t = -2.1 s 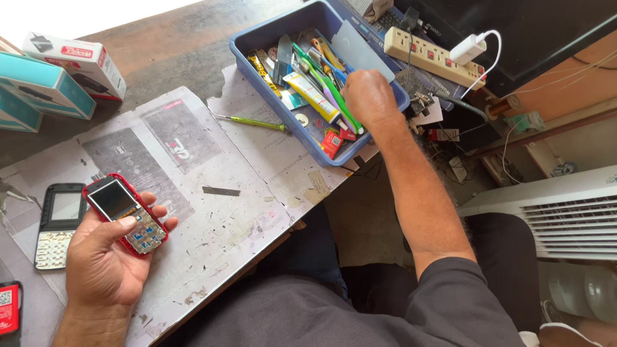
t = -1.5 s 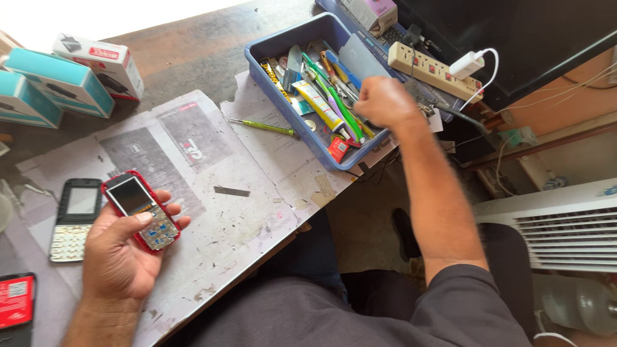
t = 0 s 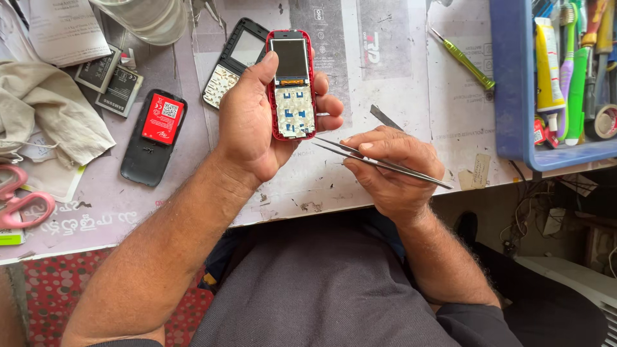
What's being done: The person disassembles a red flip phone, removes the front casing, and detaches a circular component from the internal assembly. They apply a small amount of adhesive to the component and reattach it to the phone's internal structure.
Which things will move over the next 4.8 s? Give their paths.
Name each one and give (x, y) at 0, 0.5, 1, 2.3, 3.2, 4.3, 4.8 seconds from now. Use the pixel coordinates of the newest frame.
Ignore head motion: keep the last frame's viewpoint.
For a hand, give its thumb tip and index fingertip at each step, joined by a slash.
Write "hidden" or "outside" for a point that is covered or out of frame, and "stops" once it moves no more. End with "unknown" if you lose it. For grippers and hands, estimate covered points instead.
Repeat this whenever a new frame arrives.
red phone housing: (291, 85) (276, 104) (281, 105) (286, 110) (287, 110) (288, 100) (284, 102)
phone circuit board with screen: (292, 88) (278, 107) (282, 107) (287, 111) (289, 111) (290, 104) (287, 105)
metal tweezers: (382, 163) (341, 175) (352, 172) (365, 161) (364, 160) (459, 130) (410, 111)
left hand: (266, 52)/(315, 67) (251, 76)/(296, 83) (258, 78)/(300, 86) (266, 82)/(302, 93) (269, 82)/(301, 96) (263, 75)/(309, 75) (264, 78)/(304, 71)
right hand: (347, 160)/(362, 147) (330, 171)/(343, 159) (334, 169)/(344, 157) (339, 164)/(353, 158) (343, 161)/(355, 156) (431, 127)/(444, 86) (372, 126)/(393, 116)

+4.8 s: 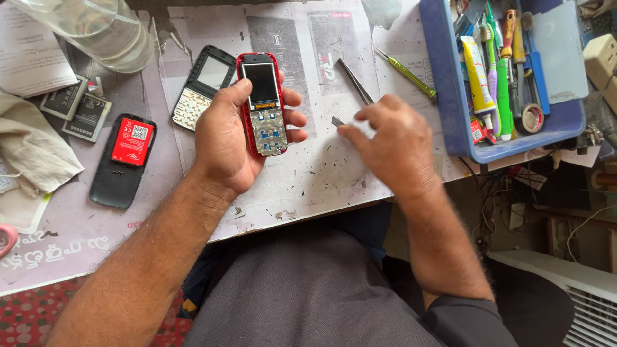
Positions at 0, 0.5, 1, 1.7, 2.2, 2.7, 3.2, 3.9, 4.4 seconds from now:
red phone housing: (261, 104) (269, 107) (271, 101) (274, 110) (277, 108) (282, 115) (285, 123) (293, 120) (293, 119)
phone circuit board with screen: (264, 107) (271, 110) (278, 105) (293, 106) (292, 110) (293, 118) (300, 128) (308, 119) (306, 118)
left hand: (242, 81)/(280, 77) (246, 80)/(287, 78) (247, 81)/(284, 70) (268, 114)/(286, 81) (272, 117)/(289, 75) (274, 119)/(296, 80) (284, 120)/(304, 85) (290, 124)/(304, 87) (290, 125)/(305, 89)
right hand: (342, 130)/(360, 121) (296, 146)/(314, 113) (276, 152)/(293, 108) (305, 141)/(320, 108) (296, 153)/(312, 114) (317, 123)/(333, 93) (304, 116)/(300, 61) (308, 133)/(308, 69) (308, 131)/(309, 67)

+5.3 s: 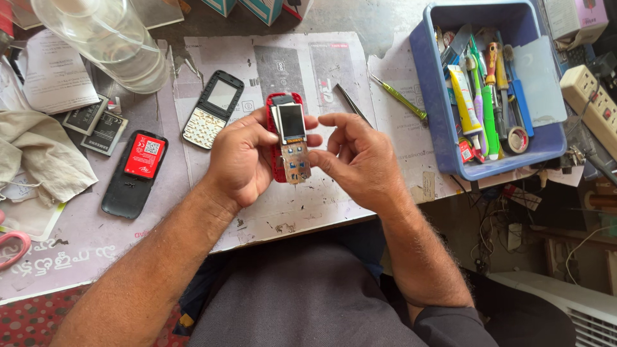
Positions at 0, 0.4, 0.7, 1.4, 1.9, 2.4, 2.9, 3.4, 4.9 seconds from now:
red phone housing: (283, 138) (282, 133) (285, 135) (289, 125) (303, 131) (301, 138) (300, 141) (301, 139) (310, 152)
phone circuit board with screen: (293, 141) (291, 136) (293, 139) (282, 145) (281, 145) (273, 138) (273, 139) (272, 137) (280, 147)
metal tweezers: (358, 111) (358, 111) (358, 111) (358, 111) (358, 111) (358, 111) (358, 111) (358, 111) (393, 138)
left hand: (270, 134)/(298, 109) (268, 130)/(295, 103) (270, 134)/(299, 106) (287, 124)/(290, 102) (278, 132)/(294, 117) (293, 146)/(294, 117) (291, 145)/(295, 124) (290, 145)/(292, 117) (288, 163)/(305, 126)
right hand: (310, 156)/(320, 123) (308, 155)/(328, 134) (309, 154)/(321, 130) (298, 163)/(309, 139) (322, 150)/(330, 130) (320, 154)/(324, 139) (376, 138)/(383, 121) (375, 134)/(381, 113) (380, 145)/(389, 127)

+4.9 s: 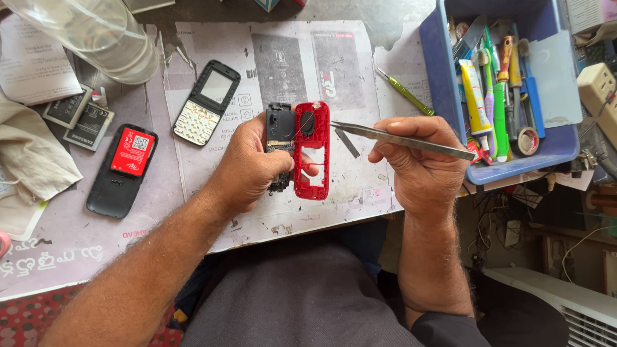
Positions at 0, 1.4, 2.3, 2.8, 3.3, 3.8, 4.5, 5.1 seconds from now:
red phone housing: (311, 150) (311, 161) (312, 163) stops
phone circuit board with screen: (280, 145) (290, 148) (293, 147) stops
metal tweezers: (403, 141) (385, 109) (355, 106) (362, 94) (365, 90) (358, 100) (368, 92) (369, 93)
left hand: (287, 162)/(306, 122) (293, 163)/(300, 124) (297, 162)/(304, 135) (295, 161)/(306, 140) stops
right hand: (386, 146)/(397, 127) (367, 118)/(374, 99) (348, 110)/(354, 98) (354, 101)/(358, 86) (358, 100)/(359, 83) (353, 106)/(358, 94) (360, 100)/(363, 84) (365, 96)/(367, 82)

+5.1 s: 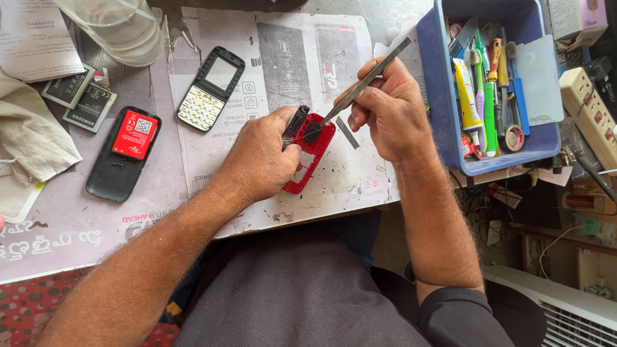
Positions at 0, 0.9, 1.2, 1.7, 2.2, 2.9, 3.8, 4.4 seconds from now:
left hand: (293, 150)/(302, 132) (293, 149)/(301, 125) (298, 138)/(310, 119) (293, 142)/(305, 121) (293, 143)/(305, 126) (291, 145)/(301, 116) (290, 146)/(300, 117) (289, 146)/(301, 122)
right hand: (361, 86)/(363, 73) (354, 96)/(357, 78) (359, 91)/(362, 71) (355, 93)/(357, 75) (344, 88)/(349, 81) stops

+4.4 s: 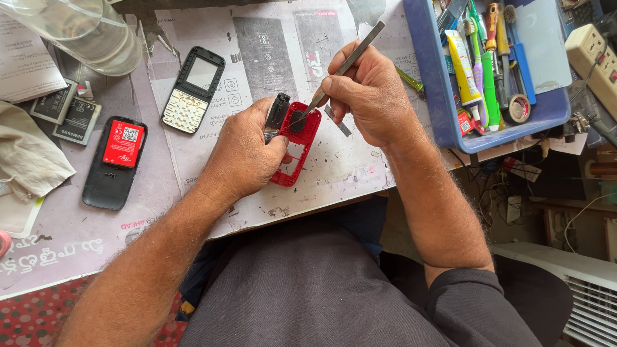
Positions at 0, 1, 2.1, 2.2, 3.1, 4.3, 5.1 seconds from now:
metal tweezers: (342, 69) (343, 61) (364, 51) (374, 51) (374, 98) (374, 98) (366, 115)
right hand: (327, 78)/(332, 68) (322, 76)/(333, 67) (342, 59)/(355, 50) (354, 58)/(364, 48) (355, 104)/(373, 88) (358, 103)/(377, 91) (347, 123)/(365, 108)

